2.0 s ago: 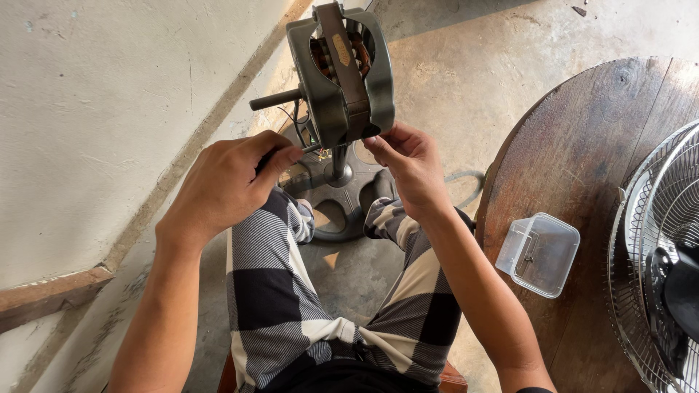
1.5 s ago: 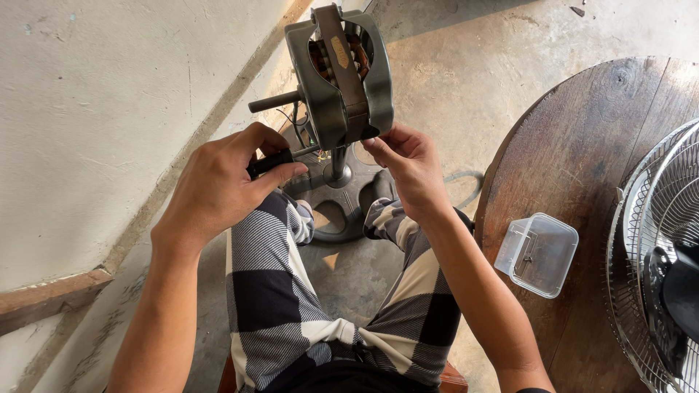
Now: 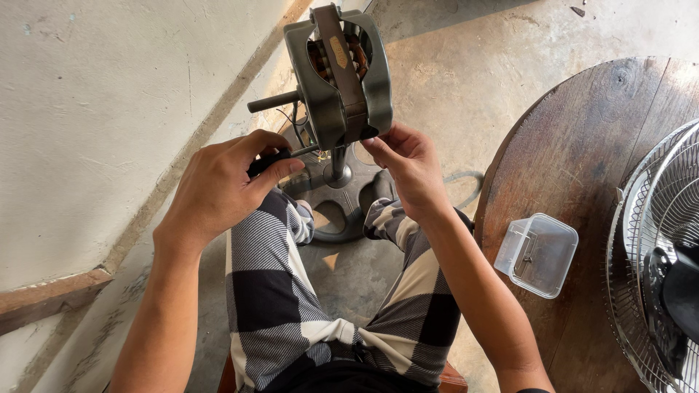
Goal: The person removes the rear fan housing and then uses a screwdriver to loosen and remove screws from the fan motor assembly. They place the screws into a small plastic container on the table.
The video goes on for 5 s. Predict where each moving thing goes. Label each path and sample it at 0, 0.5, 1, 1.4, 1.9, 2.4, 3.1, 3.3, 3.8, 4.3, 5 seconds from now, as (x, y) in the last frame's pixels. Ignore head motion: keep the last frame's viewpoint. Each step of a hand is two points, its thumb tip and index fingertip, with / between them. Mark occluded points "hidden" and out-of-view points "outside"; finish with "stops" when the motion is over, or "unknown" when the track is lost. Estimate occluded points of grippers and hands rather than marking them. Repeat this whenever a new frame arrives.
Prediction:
left hand: (298, 172)/(286, 159) (309, 177)/(293, 143) (301, 171)/(290, 158) (302, 165)/(296, 156) (304, 179)/(294, 153) (303, 165)/(292, 158) (299, 151)/(295, 155) (298, 150)/(294, 153) (310, 171)/(293, 152) (307, 162)/(296, 151) (298, 156)/(295, 154)

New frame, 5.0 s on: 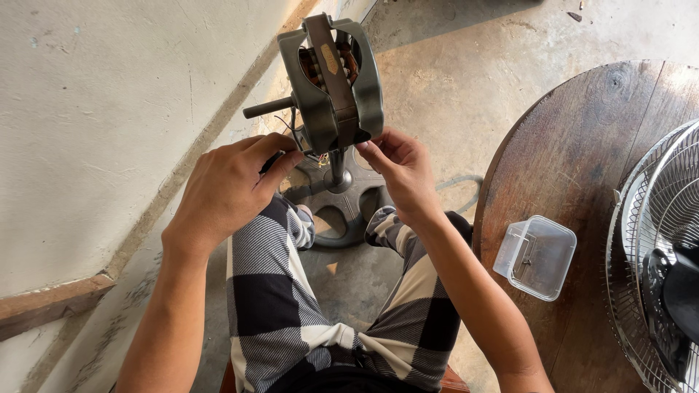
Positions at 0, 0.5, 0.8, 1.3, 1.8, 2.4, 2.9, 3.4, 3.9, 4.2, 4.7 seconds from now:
black-handled screwdriver: (274, 160) (279, 162) (279, 163) (276, 162) (274, 164) (289, 201) (340, 224) (380, 249) (389, 289) (410, 317) (469, 335)
small metal nut: hidden hidden hidden hidden hidden (367, 145) (399, 166) (410, 235) (418, 279) (437, 306) (481, 326)
left hand: (296, 160)/(293, 158) (305, 169)/(287, 154) (303, 168)/(288, 161) (299, 167)/(283, 158) (297, 170)/(281, 161) (305, 204)/(298, 196) (362, 225)/(359, 221) (412, 252)/(414, 235) (416, 293)/(423, 276) (438, 320)/(447, 307) (489, 340)/(494, 331)
right hand: (360, 144)/(356, 141) (361, 145)/(357, 143) (360, 147)/(355, 143) (364, 145)/(358, 142) (368, 143)/(362, 148) (379, 146)/(370, 149) (413, 167)/(397, 168) (422, 246)/(408, 234) (430, 291)/(423, 278) (450, 320)/(445, 304) (490, 340)/(493, 326)

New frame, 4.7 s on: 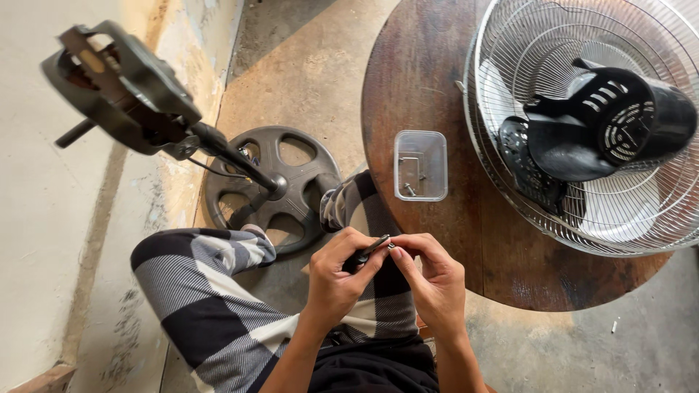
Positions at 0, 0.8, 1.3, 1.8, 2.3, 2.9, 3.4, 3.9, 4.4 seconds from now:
black-handled screwdriver: (364, 254) (398, 219) (390, 222) (316, 235) (203, 235) (165, 208) (166, 203) (164, 202) (160, 203)
small metal nut: (391, 247) (421, 217) (419, 216) (406, 221) stops
left hand: (383, 251)/(382, 241) (412, 224)/(407, 200) (403, 227)/(400, 210) (334, 233)/(331, 221) (214, 226)/(216, 213) (182, 182)/(187, 178) (184, 173)/(181, 163) (181, 171)/(181, 166) (176, 174)/(177, 166)
right hand: (393, 253)/(392, 239) (423, 223)/(428, 214) (422, 222)/(425, 211) (381, 232)/(383, 216) (255, 228)/(247, 206) (213, 172)/(209, 146) (206, 166)/(201, 142) (207, 167)/(200, 147) (202, 162)/(198, 147)

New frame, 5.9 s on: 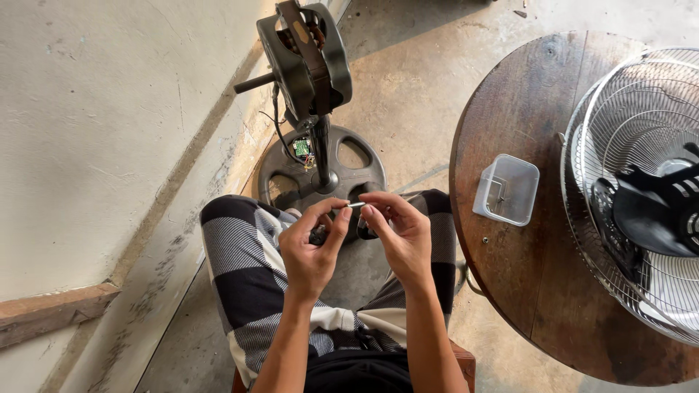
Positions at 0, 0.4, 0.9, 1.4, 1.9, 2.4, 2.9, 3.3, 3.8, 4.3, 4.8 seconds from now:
black-handled screwdriver: (318, 234) (338, 259) (342, 277) (319, 256) (321, 253) (335, 276) (340, 281) (344, 277) (350, 277) (378, 270) (431, 259)
long silver screw: (356, 204) (372, 233) (378, 245) (372, 248) (373, 249) (383, 260) (385, 260) (387, 259) (389, 255) (415, 252) (466, 252)
left hand: (346, 214)/(344, 204) (377, 239)/(372, 227) (382, 254)/(376, 240) (365, 248)/(366, 237) (366, 249)/(367, 236) (383, 268)/(381, 254) (382, 265)/(382, 251) (387, 264)/(387, 250) (390, 260)/(386, 248) (416, 258)/(409, 249) (463, 257)/(461, 250)
right hand: (366, 211)/(363, 196) (383, 233)/(373, 224) (387, 241)/(377, 236) (387, 265)/(382, 249) (380, 275)/(382, 252) (388, 258)/(379, 252) (390, 255)/(382, 246) (393, 253)/(390, 244) (400, 251)/(398, 244) (429, 262)/(430, 256) (490, 251)/(496, 244)

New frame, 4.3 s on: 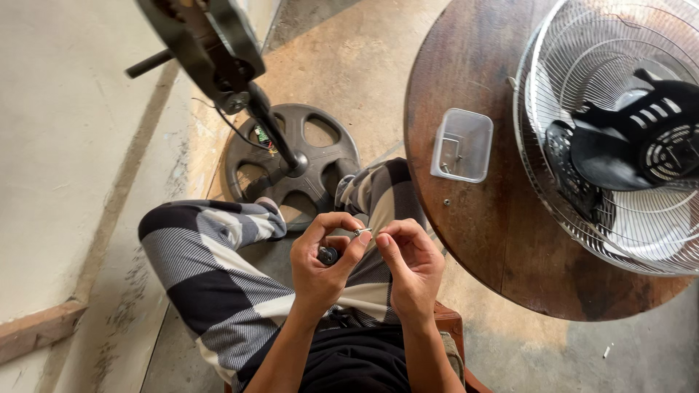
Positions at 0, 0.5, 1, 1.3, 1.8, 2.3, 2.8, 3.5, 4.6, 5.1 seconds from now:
black-handled screwdriver: (327, 254) (388, 235) (400, 219) (397, 219) (376, 226) (350, 258) (337, 278) (335, 284) (338, 288) (338, 297)
small metal nut: (446, 202) (446, 202) (450, 207) (449, 208) (429, 220) (411, 243) (399, 254) (396, 255) (388, 260) (382, 272)
long silver screw: (364, 230) (424, 223) (436, 209) (434, 208) (419, 212) (401, 238) (387, 253) (381, 254) (373, 260) (372, 274)
left hand: (365, 236)/(357, 228) (420, 228)/(418, 222) (432, 213)/(430, 204) (429, 212)/(427, 203) (411, 215)/(409, 207) (395, 243)/(393, 231) (384, 261)/(379, 246) (375, 262)/(373, 248) (370, 269)/(366, 256) (365, 280)/(360, 269)
right hand: (381, 239)/(383, 232) (452, 218)/(456, 210) (451, 210)/(457, 200) (451, 210)/(459, 201) (434, 225)/(440, 212) (413, 250)/(419, 235) (402, 260)/(405, 247) (397, 260)/(399, 250) (388, 262)/(391, 250) (382, 271)/(386, 263)

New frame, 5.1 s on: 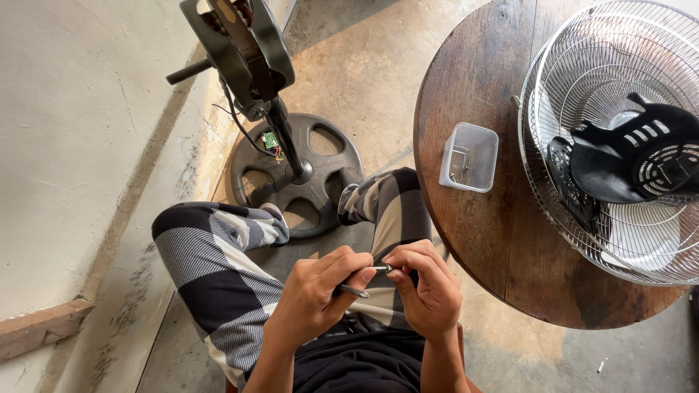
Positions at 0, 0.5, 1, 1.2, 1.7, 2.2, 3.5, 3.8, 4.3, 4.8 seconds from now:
black-handled screwdriver: (346, 289) (340, 290) (328, 285) (328, 286) (324, 281) (323, 281) (312, 276) (309, 280) stops
small metal nut: (388, 269) (381, 273) (378, 258) (377, 260) (375, 256) stops
long silver screw: (379, 269) (374, 272) (368, 259) (369, 261) (366, 257) (364, 257) stops
left hand: (372, 274)/(368, 263) (369, 276)/(360, 274) (354, 272)/(363, 247) (346, 273)/(362, 251) (356, 266)/(360, 248) (357, 266)/(360, 249) (356, 266)/(349, 251) (354, 268)/(351, 251) stops
right hand: (388, 267)/(393, 259) (380, 273)/(386, 264) (381, 264)/(380, 254) (383, 261)/(377, 258) (384, 258)/(373, 254) (376, 260)/(372, 252) (375, 264)/(376, 250) (376, 263)/(375, 250) (375, 263)/(374, 252) (369, 266)/(370, 251)

